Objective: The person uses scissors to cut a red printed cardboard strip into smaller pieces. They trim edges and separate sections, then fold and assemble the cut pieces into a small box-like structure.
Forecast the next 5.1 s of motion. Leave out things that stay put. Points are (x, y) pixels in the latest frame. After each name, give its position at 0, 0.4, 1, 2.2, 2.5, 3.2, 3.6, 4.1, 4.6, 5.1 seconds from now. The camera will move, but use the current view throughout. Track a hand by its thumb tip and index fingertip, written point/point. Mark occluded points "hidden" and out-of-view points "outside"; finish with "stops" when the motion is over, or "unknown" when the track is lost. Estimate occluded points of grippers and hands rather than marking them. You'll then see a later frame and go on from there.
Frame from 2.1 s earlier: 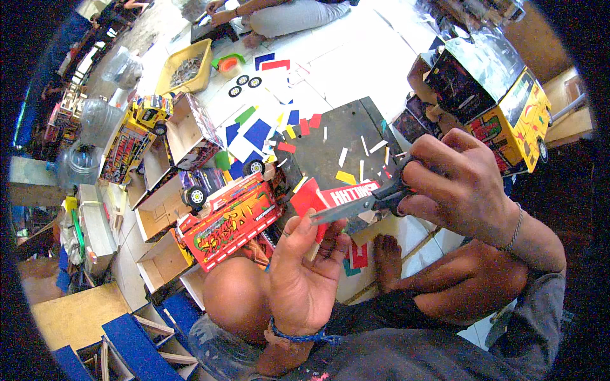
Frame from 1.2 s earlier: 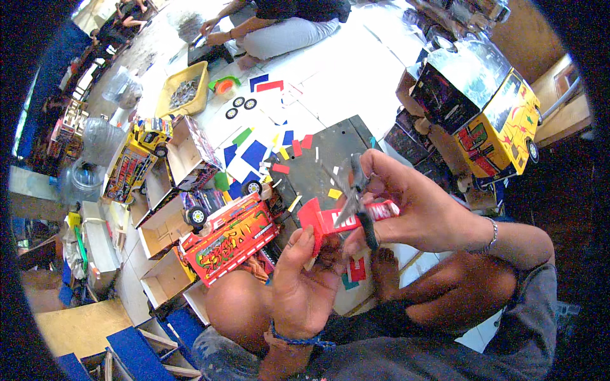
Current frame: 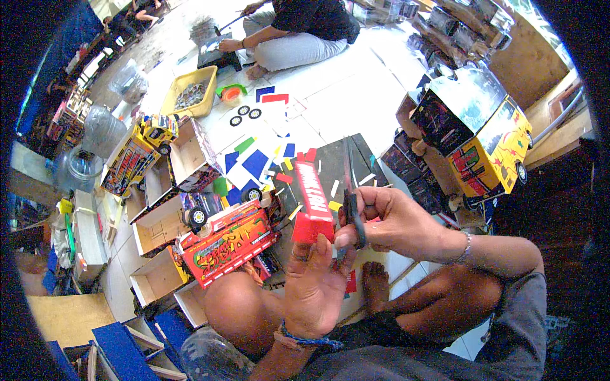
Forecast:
black-handled scissors: (350, 190) (352, 194) (384, 120) (369, 129) (365, 127) (362, 131) (370, 119) (362, 185) (387, 284) (371, 294)
red printed U-shaped cardboard strip: (312, 195) (331, 189) (355, 179) (352, 180) (350, 182) (346, 183) (352, 179) (328, 237) (346, 268) (343, 268)
left hand: (317, 246)/(314, 221) (341, 255)/(327, 229) (354, 252)/(346, 240) (363, 254)/(353, 247) (364, 253)/(355, 246) (367, 254)/(358, 241) (367, 259)/(355, 245) (331, 271)/(316, 251) (335, 300)/(309, 245) (330, 303)/(300, 244)
right hand: (339, 235)/(350, 223) (334, 240)/(336, 235) (379, 158)/(360, 153) (370, 171)/(359, 155) (366, 175)/(352, 152) (360, 181)/(348, 158) (364, 169)/(349, 152) (376, 223)/(377, 206) (406, 323)/(405, 277) (405, 322)/(403, 278)

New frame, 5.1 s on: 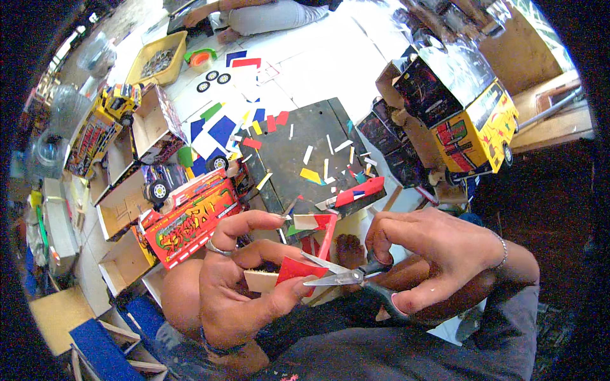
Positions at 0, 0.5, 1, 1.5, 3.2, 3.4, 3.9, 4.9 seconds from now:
black-handled scissors: (355, 276) (343, 275) (345, 269) (345, 266) (348, 156) (334, 137) (341, 115) (342, 118)
red printed U-shaped cardboard strip: (322, 248) (325, 247) (324, 248) (322, 250) (323, 202) (333, 191) (337, 178) (338, 166)
left hand: (309, 290)/(269, 218) (302, 284)/(265, 212) (303, 280)/(264, 210) (305, 277)/(264, 211) (320, 266)/(278, 222) (336, 258)/(304, 224) (335, 252)/(295, 209) (335, 238)/(307, 203)
right hand: (395, 309)/(391, 257) (388, 304)/(389, 257) (388, 301)/(391, 253) (388, 292)/(393, 248) (347, 186)/(330, 192) (330, 184)/(330, 169) (341, 172)/(340, 149) (347, 177)/(352, 136)

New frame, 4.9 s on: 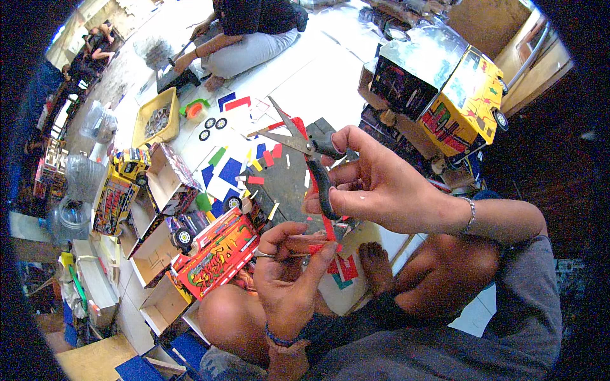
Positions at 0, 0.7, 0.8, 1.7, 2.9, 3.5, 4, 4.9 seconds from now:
black-handled scissors: (307, 147) (291, 158) (291, 156) (299, 145) (314, 119) (293, 233) (313, 206) (337, 239)
red printed U-shaped cardboard strip: (316, 189) (304, 197) (304, 196) (312, 193) (270, 281) (297, 289) (295, 210) (328, 201)
left hand: (330, 250)/(300, 226) (325, 240)/(288, 216) (323, 241)/(286, 217) (328, 243)/(288, 210) (300, 231)/(283, 220) (280, 262)/(235, 242) (276, 239)/(266, 226) (296, 228)/(270, 201)
right hand: (321, 197)/(323, 158) (315, 201)/(316, 162) (312, 201)/(315, 162) (316, 193)/(318, 161) (317, 179)/(311, 148) (310, 275)/(304, 232) (336, 214)/(338, 170) (355, 218)/(342, 208)

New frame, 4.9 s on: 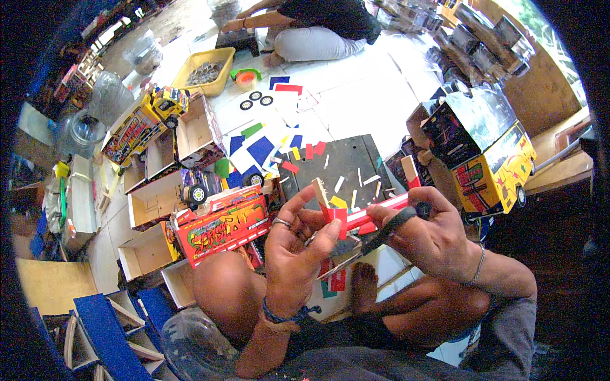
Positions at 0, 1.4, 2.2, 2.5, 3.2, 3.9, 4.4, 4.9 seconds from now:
black-handled scissors: (367, 248) (377, 260) (357, 236) (355, 173) (347, 188) (341, 197) (348, 214) (343, 205)
red printed U-shaped cardboard strip: (372, 211) (344, 222) (340, 215) (346, 217) (338, 234) (335, 238) (337, 241) (340, 233)
left hand: (335, 225)/(314, 191) (306, 226)/(267, 204) (306, 229)/(262, 205) (327, 237)/(293, 194) (305, 230)/(307, 204) (314, 228)/(317, 204) (315, 229)/(322, 210) (310, 227)/(316, 204)
right hand: (389, 235)/(382, 222) (395, 288)/(409, 250) (379, 268)/(384, 245) (356, 223)/(361, 181) (342, 228)/(355, 191) (342, 245)/(341, 200) (344, 251)/(345, 202) (346, 241)/(355, 195)

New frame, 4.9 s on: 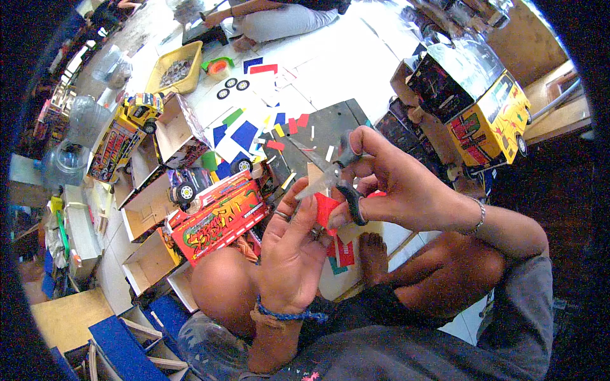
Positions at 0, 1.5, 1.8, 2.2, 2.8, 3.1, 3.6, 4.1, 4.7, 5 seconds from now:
black-handled scissors: (334, 174) (358, 240) (361, 236) (365, 233) (369, 232) (405, 218) (338, 176) (364, 108) (364, 139) (357, 156)
red printed U-shaped cardboard strip: (335, 206) (341, 215) (341, 213) (343, 212) (343, 210) (330, 212) (358, 240) (351, 221) (347, 225) (345, 237)
left hand: (301, 204)/(305, 178) (280, 211)/(288, 183) (282, 207)/(287, 181) (285, 206)/(289, 181) (287, 201)/(292, 178) (273, 205)/(280, 181) (313, 200)/(320, 185) (320, 199)/(322, 169) (345, 207)/(331, 174) (344, 209)/(337, 175)
right hand: (343, 214)/(345, 161) (390, 268)/(396, 238) (395, 256)/(402, 235) (401, 249)/(404, 229) (408, 247)/(419, 230) (415, 239)/(418, 218) (356, 211)/(348, 154) (364, 163)/(367, 123) (386, 164)/(378, 126) (389, 170)/(376, 127)

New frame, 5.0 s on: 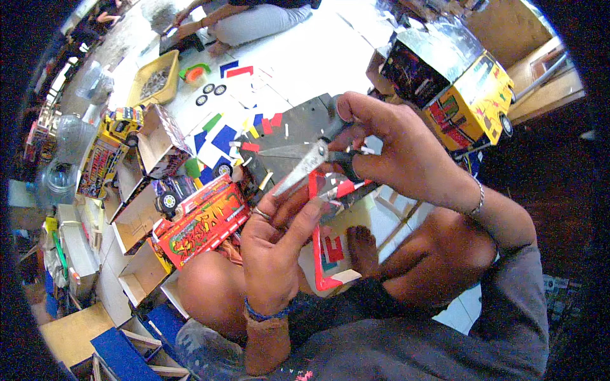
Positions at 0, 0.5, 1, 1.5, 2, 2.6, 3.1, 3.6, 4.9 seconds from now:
black-handled scissors: (320, 150) (303, 167) (302, 154) (324, 132) (367, 119) (388, 183) (390, 155) (373, 203) (336, 141)
red printed U-shaped cardboard strip: (315, 233) (314, 235) (306, 228) (308, 224) (318, 185) (348, 190) (342, 190) (342, 189) (315, 222)
left hand: (312, 205)/(304, 172) (307, 200)/(292, 178) (304, 188)/(290, 172) (303, 188)/(290, 164) (324, 203)/(302, 171) (343, 225)/(345, 190) (339, 213)/(336, 187) (340, 214)/(338, 186) (303, 190)/(304, 173)
right hand: (356, 161)/(337, 119) (344, 167)/(315, 122) (339, 164)/(318, 114) (346, 164)/(336, 121) (350, 175)/(346, 122) (372, 206)/(379, 160) (366, 188)/(380, 146) (371, 194)/(373, 166) (338, 163)/(346, 155)

